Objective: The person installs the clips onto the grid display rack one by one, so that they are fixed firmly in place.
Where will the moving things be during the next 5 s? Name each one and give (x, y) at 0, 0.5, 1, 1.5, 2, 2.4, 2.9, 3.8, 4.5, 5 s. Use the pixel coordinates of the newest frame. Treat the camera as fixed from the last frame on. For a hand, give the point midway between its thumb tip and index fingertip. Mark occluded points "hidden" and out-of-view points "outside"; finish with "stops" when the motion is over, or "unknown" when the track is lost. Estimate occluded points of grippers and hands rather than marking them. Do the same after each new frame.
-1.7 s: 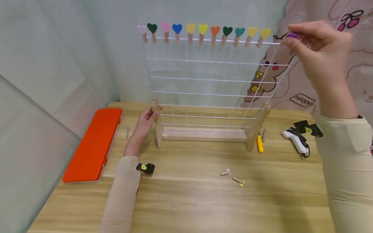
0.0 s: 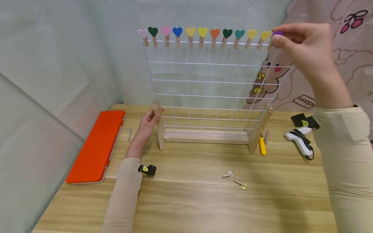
yellow heart clothespin: (241, 184) (241, 184) (241, 184) (241, 184) (242, 182) (241, 182) (244, 179) (290, 62) (300, 39) (294, 40)
right hand: (272, 34) (279, 44) (241, 149) (236, 185) (237, 186) (235, 185) (239, 182) (291, 61) (300, 28) (293, 35)

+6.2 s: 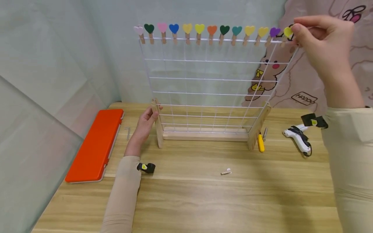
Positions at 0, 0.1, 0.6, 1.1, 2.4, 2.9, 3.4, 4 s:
white heart clothespin: (226, 172) (226, 172) (226, 172) (226, 172) (231, 162) (265, 106) (298, 41) (303, 37)
right hand: (290, 26) (294, 29) (244, 117) (220, 170) (224, 162) (258, 106) (299, 35) (306, 30)

